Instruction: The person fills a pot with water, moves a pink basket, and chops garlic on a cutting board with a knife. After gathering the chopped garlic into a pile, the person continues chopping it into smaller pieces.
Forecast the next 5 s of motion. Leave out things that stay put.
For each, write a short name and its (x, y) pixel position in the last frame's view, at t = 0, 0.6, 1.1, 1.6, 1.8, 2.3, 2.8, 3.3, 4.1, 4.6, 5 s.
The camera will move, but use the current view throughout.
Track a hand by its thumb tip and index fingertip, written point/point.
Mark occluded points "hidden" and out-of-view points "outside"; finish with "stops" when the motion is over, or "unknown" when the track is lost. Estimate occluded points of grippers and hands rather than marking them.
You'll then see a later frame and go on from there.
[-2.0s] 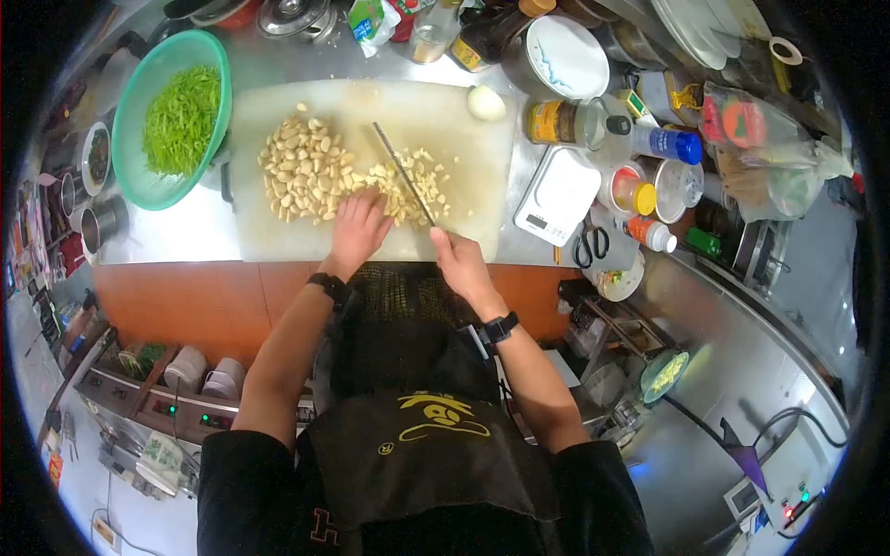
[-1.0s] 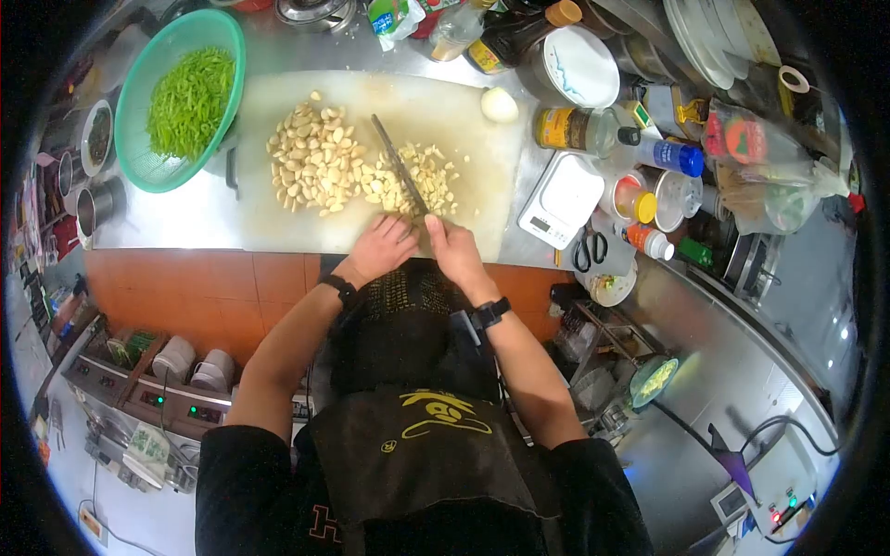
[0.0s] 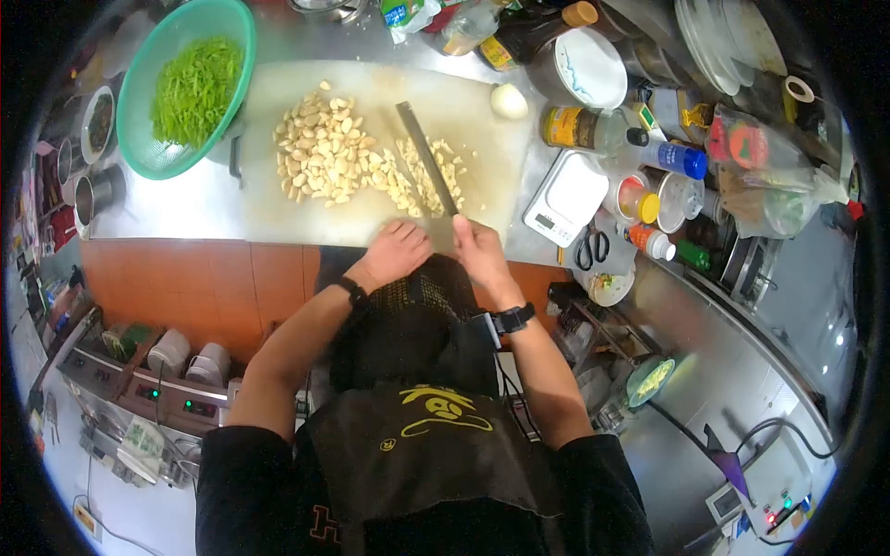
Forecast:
steel kitchen cleaver: (428, 158) (417, 161) (409, 157) (388, 161) (390, 152) (409, 128) (360, 114) (357, 109) (342, 117) (329, 123) (324, 128)
left hand: (423, 253)/(425, 241) (384, 230)/(382, 215) (380, 197)/(381, 193) (391, 224)/(388, 213) (378, 210)/(378, 198) (346, 135)/(354, 100) (321, 133)/(317, 106) (317, 129)/(315, 107) (301, 132)/(299, 110) (299, 149)/(294, 126) (298, 154)/(289, 130)
right hand: (454, 218)/(453, 243) (441, 216)/(444, 236) (433, 213)/(435, 235) (417, 218)/(421, 238) (411, 213)/(417, 235) (433, 186)/(439, 223) (390, 162)/(404, 191) (387, 158)/(400, 187) (377, 159)/(398, 185) (365, 165)/(384, 187) (362, 163)/(382, 187)

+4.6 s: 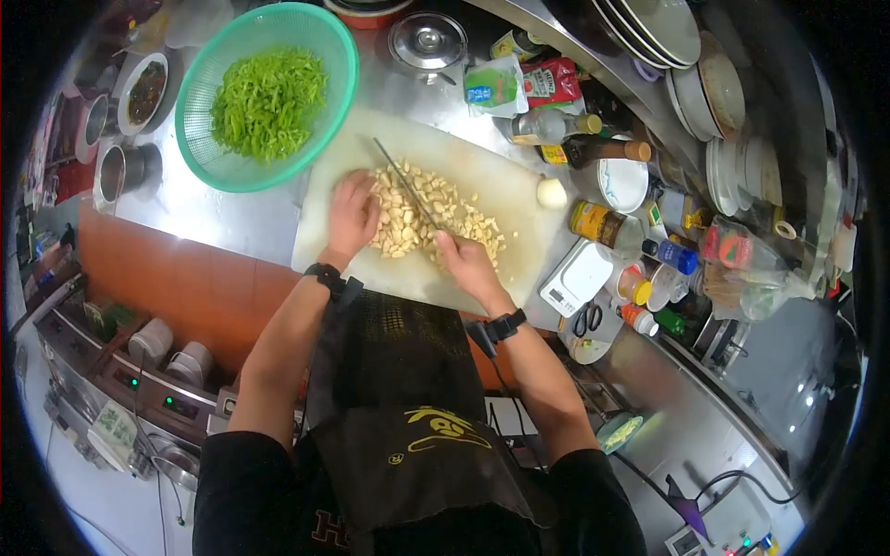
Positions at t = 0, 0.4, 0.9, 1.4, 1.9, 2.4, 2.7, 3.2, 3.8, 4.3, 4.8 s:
steel kitchen cleaver: (406, 185) (400, 188) (397, 186) (392, 193) (378, 204) (381, 205) (375, 212) (368, 212) (380, 202) (387, 196) (390, 189)
left hand: (373, 202)/(374, 179) (372, 206)/(369, 182) (374, 213)/(370, 185) (374, 217)/(360, 188) (404, 260)/(360, 213) (388, 250)/(341, 210) (392, 252)/(349, 209) (396, 266)/(347, 222) (395, 263)/(339, 219) (401, 247)/(347, 199) (401, 242)/(352, 196)
right hand: (437, 236)/(442, 254) (435, 232)/(440, 253) (431, 233)/(437, 255) (428, 233)/(436, 251) (419, 244)/(435, 259) (421, 241)/(433, 255) (417, 250)/(430, 260) (411, 241)/(426, 255) (419, 239)/(437, 253) (429, 234)/(447, 250) (435, 229)/(447, 249)

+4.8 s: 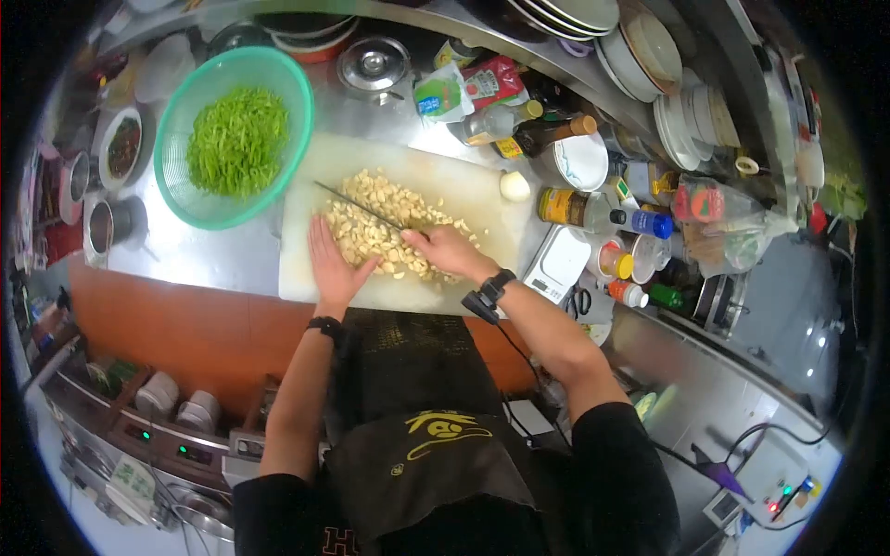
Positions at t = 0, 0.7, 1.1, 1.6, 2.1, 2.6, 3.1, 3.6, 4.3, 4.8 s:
steel kitchen cleaver: (359, 206) (383, 199) (384, 195) (384, 189) (390, 200) (402, 207) (400, 208) (400, 218) (402, 220) (397, 229)
left hand: (377, 254)/(324, 218) (348, 196)/(349, 182) (342, 193)/(343, 188) (345, 187)/(346, 183) (347, 195)/(350, 191) (359, 202)/(360, 196) (358, 206)/(358, 201) (353, 222)/(356, 217) (358, 214)/(362, 211) (353, 229)/(358, 226)
right hand: (405, 236)/(422, 254) (419, 216)/(444, 232) (420, 214)/(449, 225) (425, 205)/(455, 218) (428, 215)/(446, 222) (437, 216)/(450, 225) (436, 216)/(454, 225) (440, 231)/(471, 235) (437, 228)/(458, 234) (432, 242)/(456, 247)

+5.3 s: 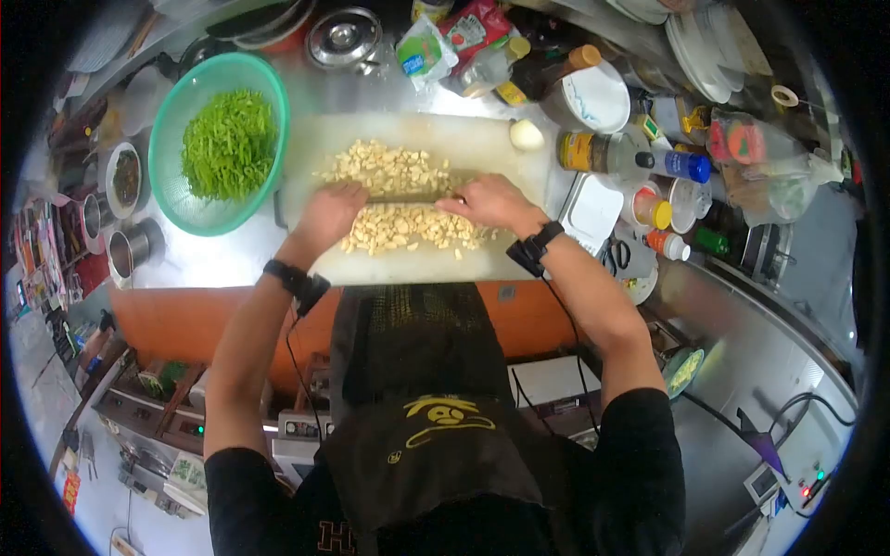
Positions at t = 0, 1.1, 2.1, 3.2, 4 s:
steel kitchen cleaver: (399, 199) (373, 222) (360, 221) (354, 206) (346, 213)
left hand: (349, 207)/(354, 201) (320, 233)/(323, 227) (311, 225)/(314, 220) (309, 213)/(311, 208) (302, 222)/(306, 215)
right hand: (438, 207)/(470, 209) (410, 236)/(447, 233) (395, 228)/(431, 225) (390, 210)/(429, 208) (383, 216)/(423, 214)

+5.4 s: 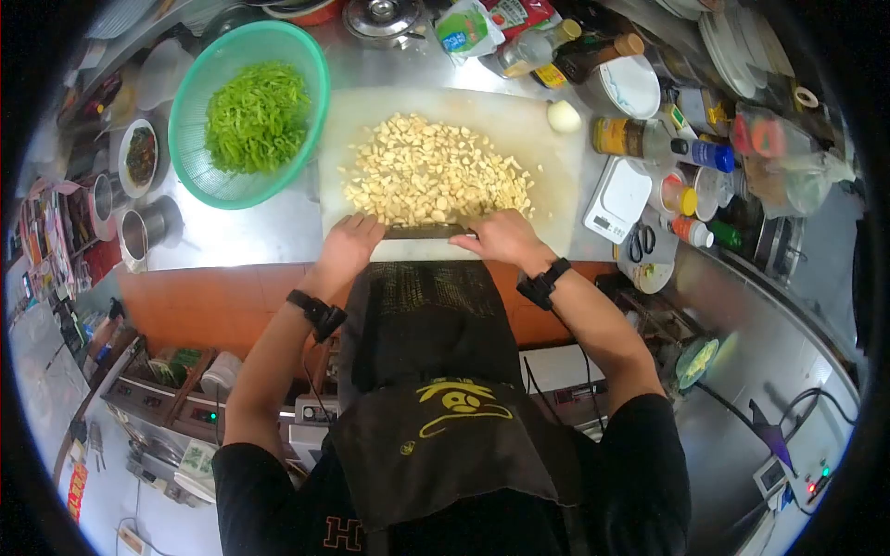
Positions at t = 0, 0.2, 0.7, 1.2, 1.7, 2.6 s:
steel kitchen cleaver: (419, 232) (417, 235) (419, 225) (416, 218) (416, 212) (412, 200)
left hand: (370, 243)/(375, 237) (368, 243)/(371, 238) (366, 236)/(371, 230) (366, 224)/(369, 222) (365, 219)/(369, 217) (360, 207)/(364, 203)
right hand: (452, 241)/(477, 235) (455, 246)/(485, 239) (455, 237)/(488, 233) (453, 229)/(478, 220) (452, 224)/(482, 219) (447, 213)/(478, 209)

